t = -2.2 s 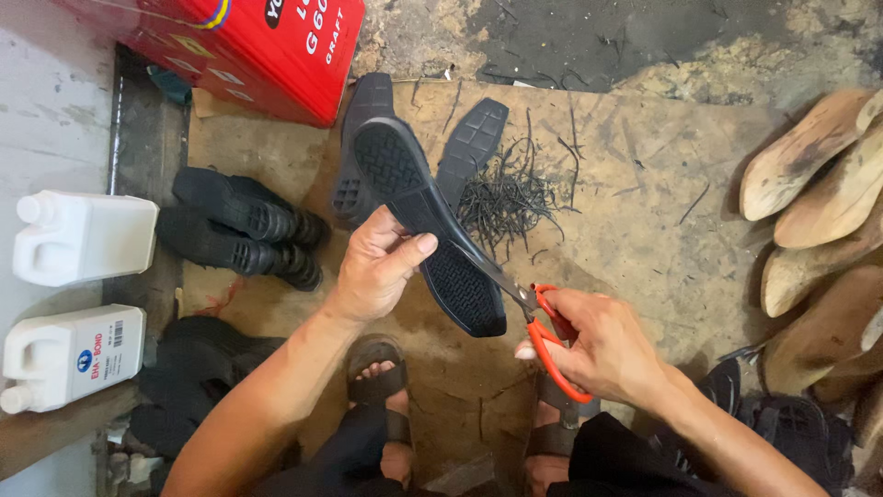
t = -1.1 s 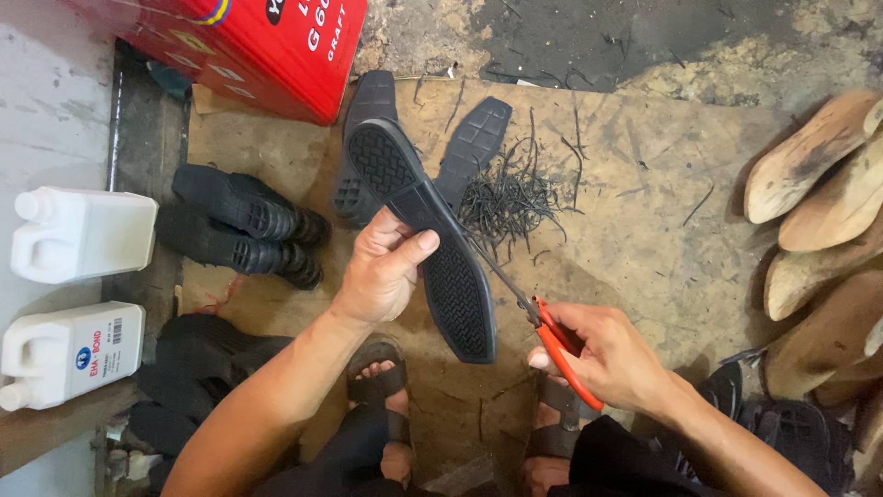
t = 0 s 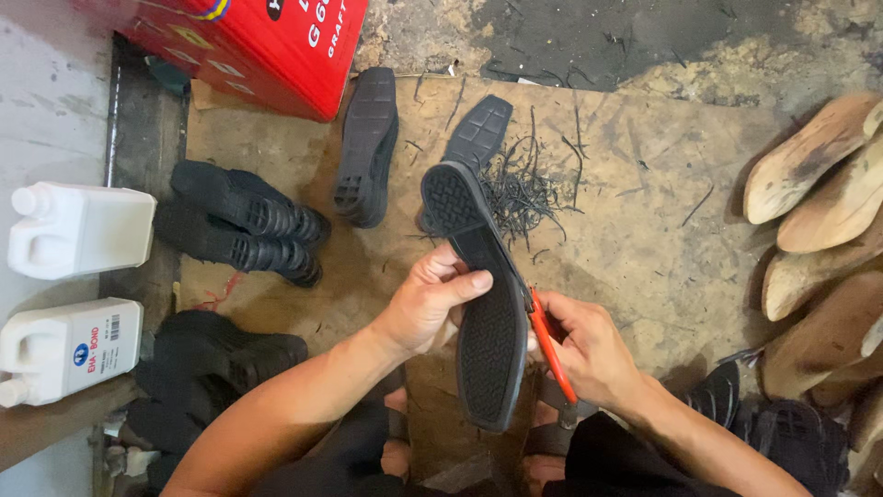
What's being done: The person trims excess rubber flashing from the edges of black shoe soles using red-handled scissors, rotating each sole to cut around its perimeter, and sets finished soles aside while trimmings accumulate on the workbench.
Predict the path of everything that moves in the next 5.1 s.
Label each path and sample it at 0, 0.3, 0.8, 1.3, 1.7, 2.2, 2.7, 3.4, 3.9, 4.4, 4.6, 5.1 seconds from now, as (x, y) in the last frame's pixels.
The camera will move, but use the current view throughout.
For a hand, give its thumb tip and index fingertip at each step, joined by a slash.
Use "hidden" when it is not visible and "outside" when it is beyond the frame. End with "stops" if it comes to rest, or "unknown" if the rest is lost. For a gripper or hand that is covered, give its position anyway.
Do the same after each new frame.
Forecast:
red-handled scissors: (534, 311) (532, 304) (524, 301) (521, 293) (522, 288) (538, 297) (546, 303) (540, 303) (545, 285) (535, 264) (540, 270) (547, 273)
black rubber shoe sole: (488, 283) (487, 278) (449, 247) (483, 282) (503, 286) (470, 270) (435, 258) (455, 263) (415, 261) (468, 296) (463, 305) (367, 114)
left hand: (486, 277)/(496, 261) (473, 271)/(492, 256) (418, 213)/(443, 192) (447, 242)/(462, 210) (462, 261)/(480, 241) (449, 266)/(464, 247) (428, 259)/(449, 225) (434, 275)/(458, 240) (418, 242)/(448, 214) (433, 235)/(489, 260) (436, 239)/(486, 267) (356, 168)/(298, 121)
right hand: (524, 336)/(518, 311) (523, 328)/(521, 310) (519, 334)/(525, 307) (504, 334)/(531, 307) (502, 325)/(528, 295) (524, 345)/(558, 325) (542, 351)/(574, 340) (536, 355)/(583, 334) (541, 323)/(571, 312) (527, 303)/(559, 271) (536, 303)/(564, 280) (536, 307)/(577, 306)

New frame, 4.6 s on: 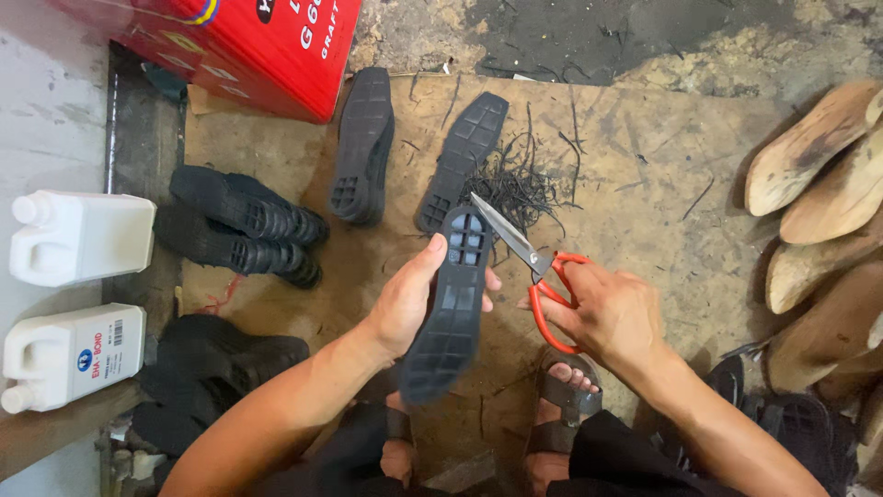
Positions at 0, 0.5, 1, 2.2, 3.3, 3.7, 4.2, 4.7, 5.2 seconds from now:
red-handled scissors: (539, 266) (547, 270) (541, 275) (541, 269) (532, 275) (532, 285) (544, 289) (545, 293) (526, 296)
black rubber shoe sole: (453, 304) (353, 113) (345, 128) (355, 135) stops
black rubber shoe sole: (462, 160) (462, 160) (462, 160) (461, 159) (417, 194) (427, 197) (415, 197) (455, 212) (427, 215)
left hand: (434, 238)/(485, 265) (352, 168)/(292, 123) (361, 192)/(351, 188) (470, 232)/(446, 185) (443, 231)/(448, 212) (437, 239)/(442, 213) (439, 262)/(443, 233) (479, 295)/(492, 262) (438, 241)/(434, 201)
right hand: (536, 300)/(564, 276) (537, 304)/(578, 302) (533, 306)/(567, 297) (534, 301)/(566, 301) (513, 322)/(543, 281) (517, 335)/(562, 320) (534, 329)/(534, 300) (520, 326)/(532, 302) (514, 340)/(537, 309)

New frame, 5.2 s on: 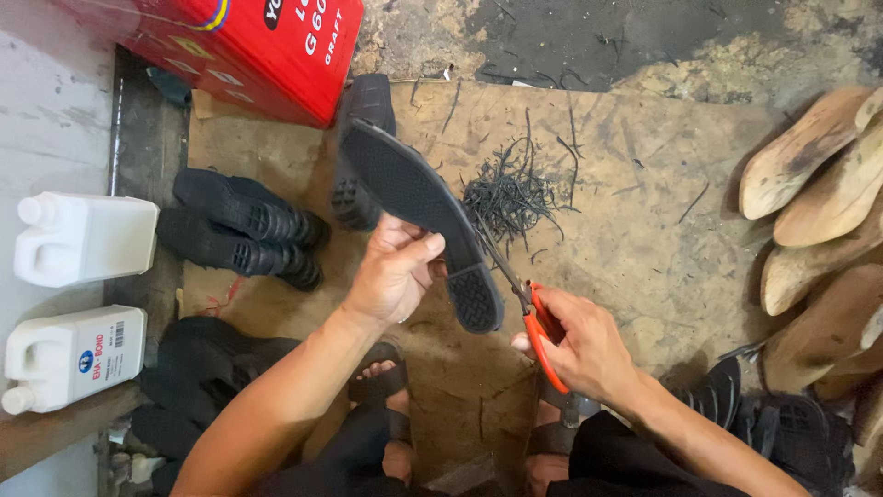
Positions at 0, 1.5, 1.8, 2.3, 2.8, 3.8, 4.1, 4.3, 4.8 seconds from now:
red-handled scissors: (526, 298) (536, 308) (533, 285) (536, 290) (538, 288) (543, 282) (551, 291) stops
black rubber shoe sole: (430, 214) (466, 238) (461, 241) (461, 251) (472, 262) (475, 267) (454, 263) (452, 254) (448, 260)
left hand: (438, 243)/(434, 204) (441, 241)/(441, 200) (449, 248)/(448, 212) (448, 257)/(452, 224) (457, 268)/(465, 231) (458, 279)/(472, 250) (434, 270)/(453, 230) (430, 265)/(449, 220) (427, 270)/(449, 224)
right hand: (514, 341)/(536, 311) (518, 334)/(524, 317) (516, 326)/(547, 301) (527, 330)/(556, 321) (526, 327)/(565, 318) (532, 325)/(563, 307) (552, 328)/(565, 312) (550, 328)/(572, 307) (551, 333)/(575, 310)

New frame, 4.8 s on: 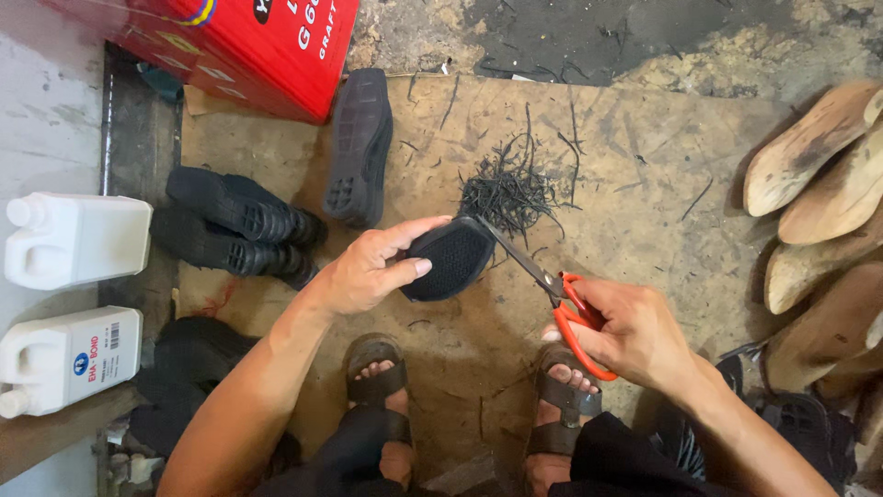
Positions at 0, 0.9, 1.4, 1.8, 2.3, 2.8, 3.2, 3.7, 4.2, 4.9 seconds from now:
red-handled scissors: (555, 289) (610, 233) (551, 280) (536, 281) (536, 287) (540, 292) (533, 286) (535, 299) stops
black rubber shoe sole: (447, 260) (548, 263) (409, 191) (400, 190) (402, 191) (389, 189) (413, 204) (408, 210) (410, 205) (426, 223)
left hand: (425, 269)/(447, 222) (495, 327)/(516, 304) (414, 227)/(409, 178) (403, 226)/(395, 176) (406, 227)/(400, 176) (398, 227)/(392, 177) (421, 244)/(423, 197) (390, 222)/(403, 190) (413, 230)/(413, 191) (420, 246)/(431, 213)
right hand: (551, 333)/(576, 310) (566, 276)/(581, 275) (533, 315)/(539, 289) (518, 327)/(559, 303) (520, 330)/(554, 301) (531, 333)/(572, 320) (521, 337)/(554, 305) (529, 343)/(556, 330) (522, 349)/(543, 310) (524, 349)/(559, 329)

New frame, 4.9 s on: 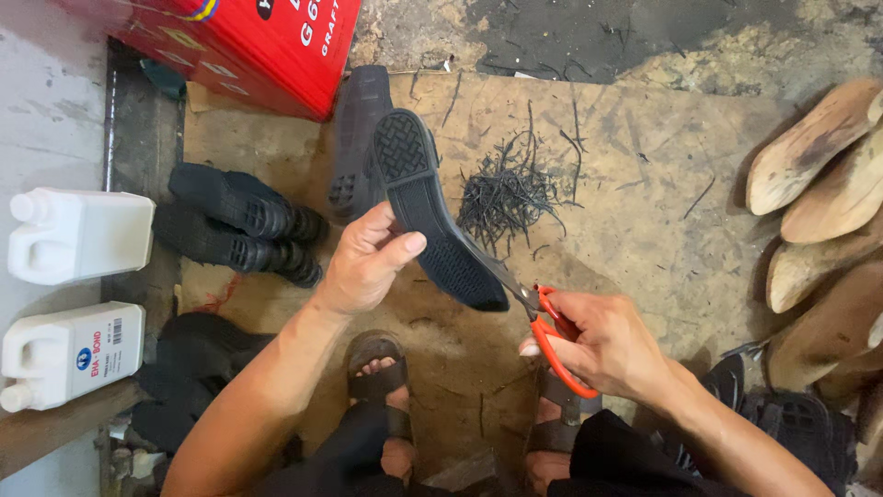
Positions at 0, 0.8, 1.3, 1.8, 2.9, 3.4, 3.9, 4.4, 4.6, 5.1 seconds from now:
red-handled scissors: (533, 302) (524, 316) (527, 310) (528, 305) (533, 281) (539, 289) (549, 295) (539, 298) (547, 304) (546, 281)
black rubber shoe sole: (428, 221) (445, 249) (473, 273) (487, 289) (483, 265) (472, 266) (440, 257) (450, 267) (445, 271) (428, 297)
left hand: (422, 243)/(433, 211) (437, 244)/(439, 215) (467, 270)/(476, 248) (479, 281)/(491, 262) (454, 252)/(467, 228) (452, 265)/(468, 232) (427, 262)/(445, 229) (432, 271)/(454, 237) (430, 273)/(450, 242) (415, 228)/(453, 209)
right hand: (525, 346)/(560, 327) (514, 352)/(531, 340) (518, 344)/(520, 322) (517, 335)/(512, 308) (513, 326)/(548, 294) (527, 338)/(575, 322) (545, 340)/(592, 323) (534, 349)/(580, 320) (549, 352)/(590, 326) (537, 316)/(566, 303)

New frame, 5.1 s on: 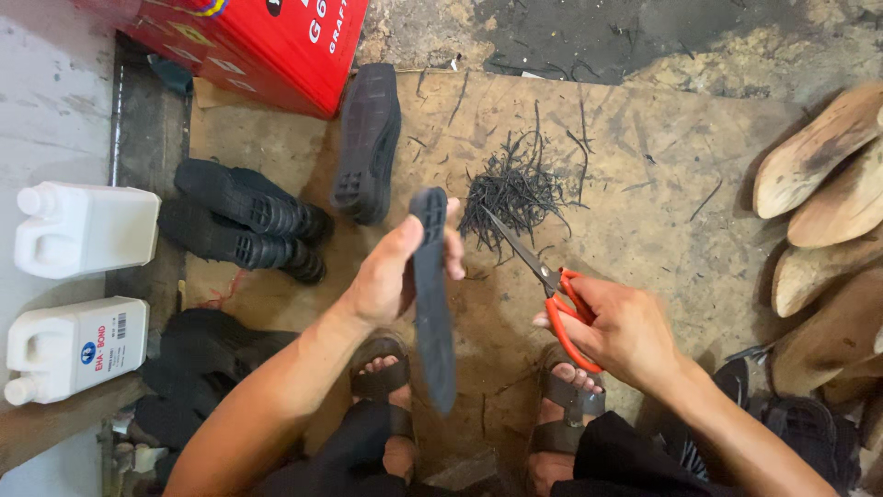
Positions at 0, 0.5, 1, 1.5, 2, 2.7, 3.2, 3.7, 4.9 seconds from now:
red-handled scissors: (550, 282) (531, 272) (544, 272) (548, 278) (552, 284) (553, 278) (549, 283) (541, 281) (554, 274)
black rubber shoe sole: (432, 295) (466, 299) (456, 295) (430, 303) (419, 314) (364, 138) (367, 136) (380, 133) (404, 230)
stack of black rubber soles: hidden hidden hidden hidden hidden hidden (382, 167) (381, 182) (392, 219)
left hand: (420, 226)/(458, 208) (431, 234)/(490, 256) (436, 237)/(486, 272) (436, 238)/(465, 293) (439, 252)/(461, 299) (361, 194)/(333, 175) (352, 138)/(340, 131) (401, 143)/(400, 152) (404, 255)/(401, 220)
right hand: (541, 316)/(570, 304) (528, 307)/(552, 269) (537, 310)/(567, 279) (550, 317)/(580, 289) (562, 325)/(586, 292) (550, 310)/(577, 291) (550, 314)/(575, 305) (547, 313)/(564, 295) (557, 297)/(571, 276)

